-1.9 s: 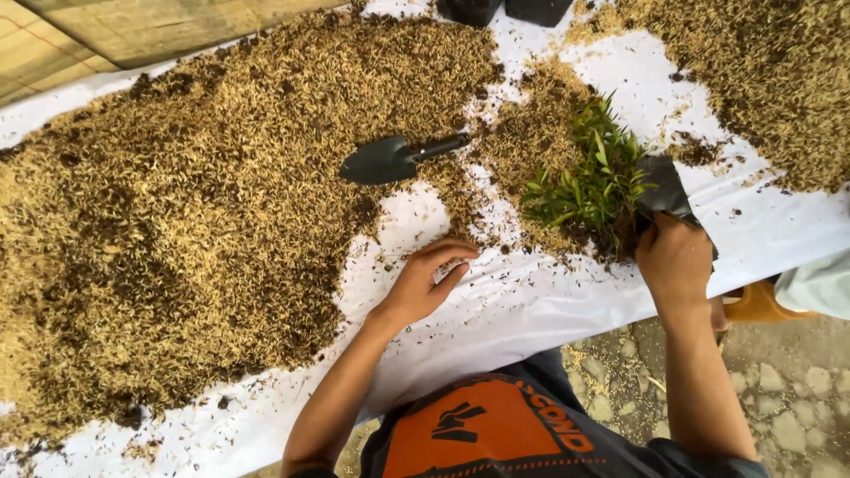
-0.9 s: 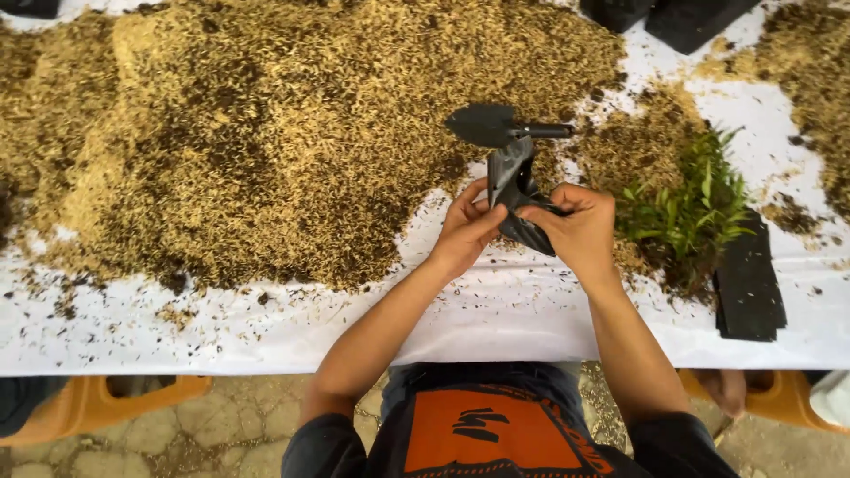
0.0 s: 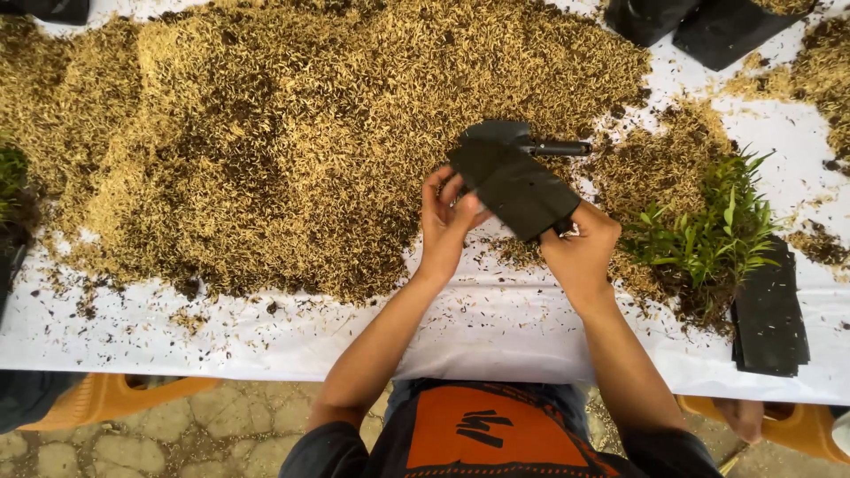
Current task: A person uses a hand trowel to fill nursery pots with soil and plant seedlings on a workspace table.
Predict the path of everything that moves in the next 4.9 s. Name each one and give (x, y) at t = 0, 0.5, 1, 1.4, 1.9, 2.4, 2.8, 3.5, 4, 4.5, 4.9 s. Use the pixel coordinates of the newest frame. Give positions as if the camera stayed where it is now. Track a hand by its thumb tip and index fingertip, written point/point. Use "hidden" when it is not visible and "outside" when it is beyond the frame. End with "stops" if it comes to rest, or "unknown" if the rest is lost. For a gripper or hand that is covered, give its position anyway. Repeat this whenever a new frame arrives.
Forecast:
black plastic nursery bag: (515, 186) (515, 161) (523, 159) (549, 191) (535, 204) (522, 201) (506, 219) (501, 202) (506, 172) (502, 177) (508, 204)
left hand: (478, 202)/(453, 168) (483, 161)/(476, 119) (472, 161)/(467, 165) (498, 198)/(493, 199) (498, 222)/(474, 220) (501, 224)/(473, 219) (491, 210)/(467, 221) (505, 247)/(507, 174) (505, 218)/(492, 178) (482, 211)/(475, 169) (480, 203)/(483, 169)
right hand: (541, 208)/(535, 200) (542, 179)/(541, 158) (565, 175)/(560, 144) (537, 207)/(510, 207) (523, 233)/(520, 243) (494, 219)/(517, 221) (506, 222)/(506, 228) (517, 213)/(492, 200) (565, 186)/(533, 161) (575, 212)/(535, 213) (566, 229)/(536, 220)

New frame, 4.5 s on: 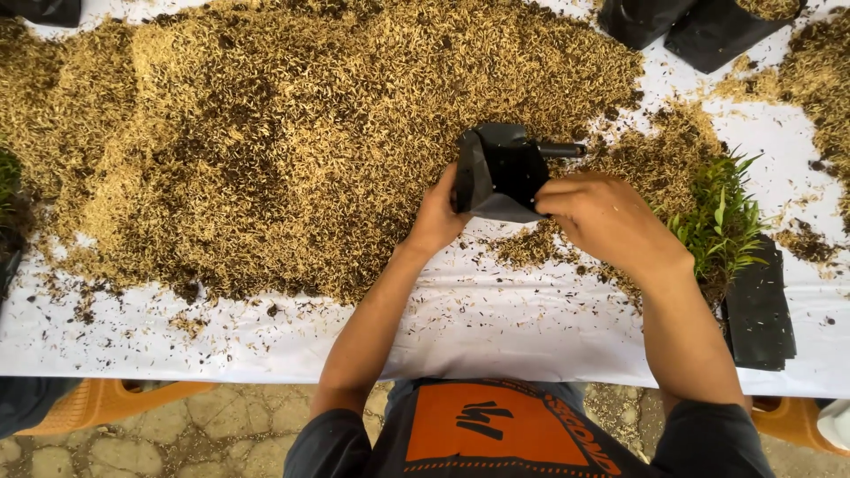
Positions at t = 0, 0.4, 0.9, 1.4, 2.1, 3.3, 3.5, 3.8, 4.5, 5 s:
black plastic nursery bag: (502, 179) (509, 206) (492, 221) (493, 225) (509, 212) (505, 221) (507, 205) (502, 201) (507, 217) (504, 194)
dark hand trowel: (521, 142) (521, 142) (521, 142) (521, 142) (521, 142) (516, 145) (536, 136) (706, 63) (547, 122) (590, 119)
left hand: (480, 211)/(474, 170) (479, 203)/(482, 170) (485, 216)/(494, 184) (489, 226)/(503, 187) (484, 239)/(493, 167) (471, 207)/(465, 221) (468, 208)/(462, 221) (462, 202)/(465, 208) (471, 198)/(471, 213) (464, 180)/(471, 163)
right hand: (573, 213)/(534, 214) (565, 230)/(535, 221) (511, 218)/(496, 214) (495, 228)/(500, 232) (536, 164)/(511, 162) (552, 165)/(547, 145) (585, 147)/(567, 130) (795, 63)/(770, 63) (555, 136)/(539, 122) (621, 126)/(608, 113)

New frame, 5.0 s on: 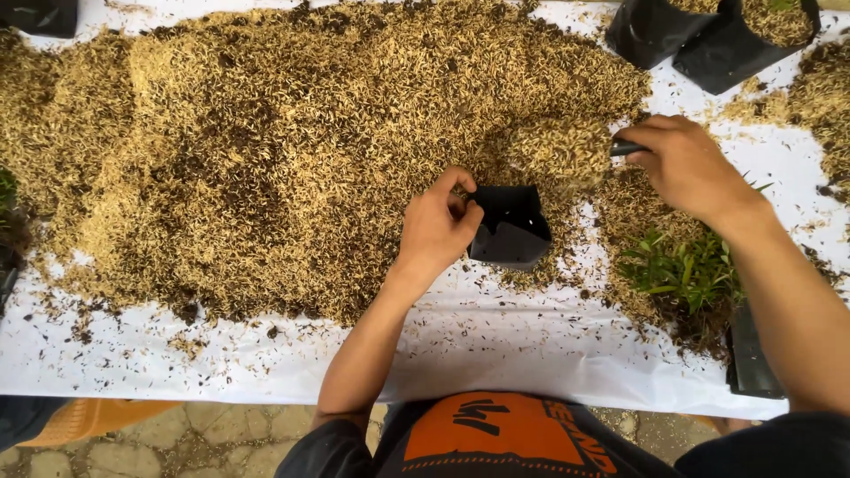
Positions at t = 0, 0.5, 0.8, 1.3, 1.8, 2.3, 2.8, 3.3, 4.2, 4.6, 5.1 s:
black plastic nursery bag: (509, 226) (511, 239) (527, 256) (515, 253) (503, 247) (525, 254) (506, 238) (518, 240) (530, 248) (508, 242) (511, 238)
dark hand trowel: (598, 149) (586, 183) (578, 210) (558, 226) (675, 131) (578, 130) (531, 159) (582, 159) (549, 227) (574, 211) (521, 180)
left hand: (468, 211)/(476, 194) (486, 227)/(492, 193) (499, 249)/(506, 199) (481, 268)/(489, 217) (492, 233)/(477, 245) (508, 229)/(497, 259) (478, 245)/(484, 227) (486, 247)/(496, 217) (500, 259)/(507, 206) (475, 252)/(474, 207) (493, 245)/(484, 263)
right hand: (629, 158)/(616, 142) (642, 189)/(610, 174) (654, 217)/(603, 190) (637, 239)/(599, 194) (741, 145)/(719, 119) (621, 143)/(600, 118) (552, 166)/(534, 153) (619, 170)/(604, 145) (610, 246)/(576, 214) (655, 217)/(621, 193) (540, 239)/(543, 234)

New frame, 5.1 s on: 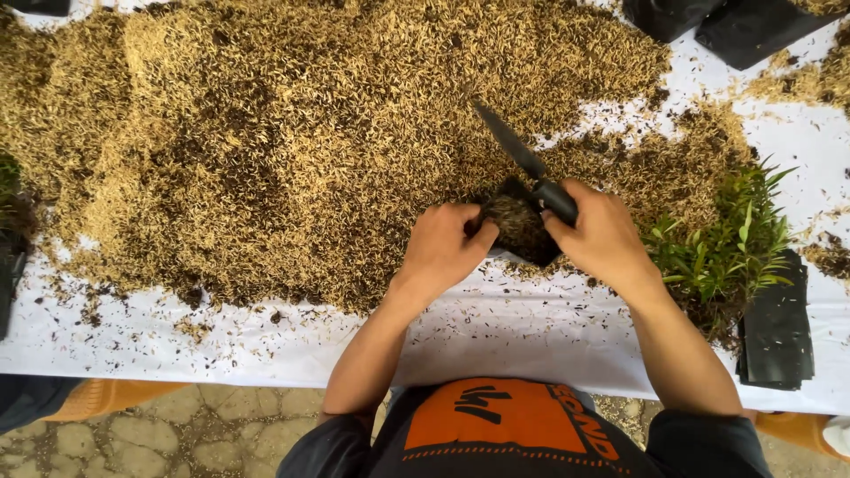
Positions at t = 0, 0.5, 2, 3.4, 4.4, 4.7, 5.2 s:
dark hand trowel: (529, 162) (598, 110) (561, 193) (649, 207) (568, 185) (541, 191) (555, 200)
left hand: (498, 230)/(489, 248) (501, 210)/(478, 227) (451, 218)/(470, 202) (491, 264)/(486, 250) (490, 222)/(489, 235) (478, 226)/(482, 230) (481, 224)/(494, 213)
right hand: (547, 224)/(551, 219) (608, 166)/(576, 167) (515, 220)/(512, 215) (556, 219)/(566, 199) (520, 204)/(526, 193) (496, 216)/(498, 196) (515, 230)/(513, 210)

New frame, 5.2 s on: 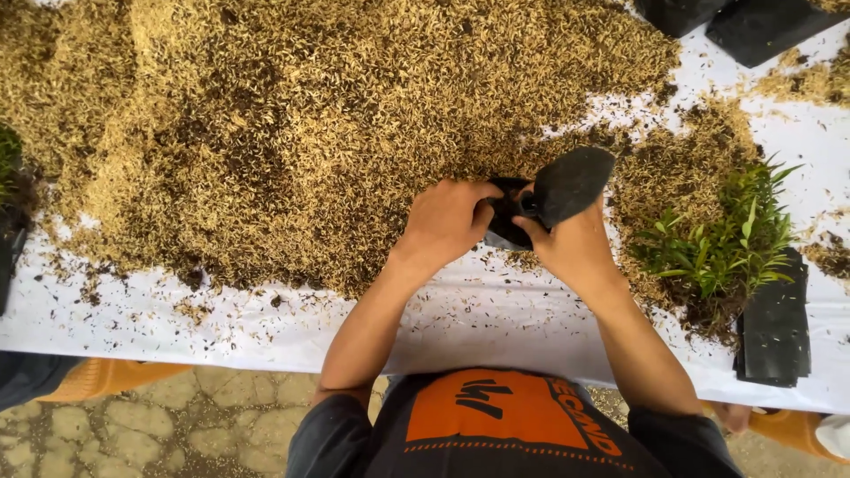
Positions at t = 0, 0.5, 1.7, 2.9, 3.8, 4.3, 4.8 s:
dark hand trowel: (562, 190) (592, 194) (578, 192) (582, 201) (573, 201) (561, 196) (550, 193)
left hand: (487, 211)/(500, 201) (493, 216)/(508, 205) (495, 222)/(508, 206) (504, 250)/(492, 173) stops
right hand: (520, 219)/(519, 199) (542, 216)/(540, 199) (528, 210)/(526, 192) (532, 211)/(527, 196) (522, 225)/(523, 207) (511, 213)/(512, 192) (503, 206)/(510, 194)

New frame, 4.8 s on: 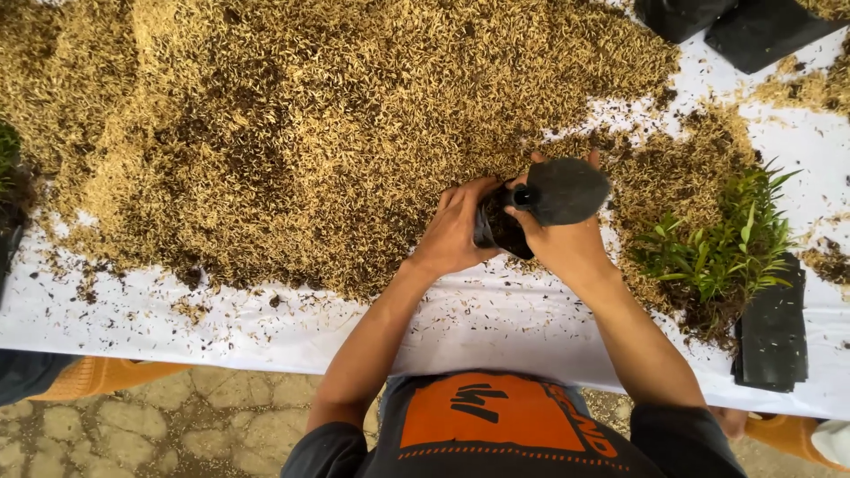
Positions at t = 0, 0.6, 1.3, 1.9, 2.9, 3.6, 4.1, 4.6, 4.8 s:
black plastic nursery bag: (501, 223) (513, 217) (509, 219) (518, 222) (525, 216) (523, 219) (523, 219) (524, 220) (524, 231)
dark hand trowel: (554, 194) (583, 187) (581, 216) (582, 191) (677, 127) (559, 121) (557, 127) (608, 150) (597, 178)
left hand: (501, 251)/(497, 178) (503, 253)/(498, 179) (504, 252)/(499, 176) (525, 265)/(532, 239) (517, 262)/(472, 175) (509, 255)/(471, 170) (511, 259)/(478, 173) (512, 257)/(484, 175) (513, 255)/(485, 176)
right hand: (506, 206)/(513, 194) (540, 199)/(540, 188) (526, 236)/(522, 217) (530, 200)/(535, 193) (608, 170)/(616, 156) (593, 130)/(569, 116) (590, 141)/(573, 125) (642, 162)/(634, 134) (635, 190)/(620, 162)

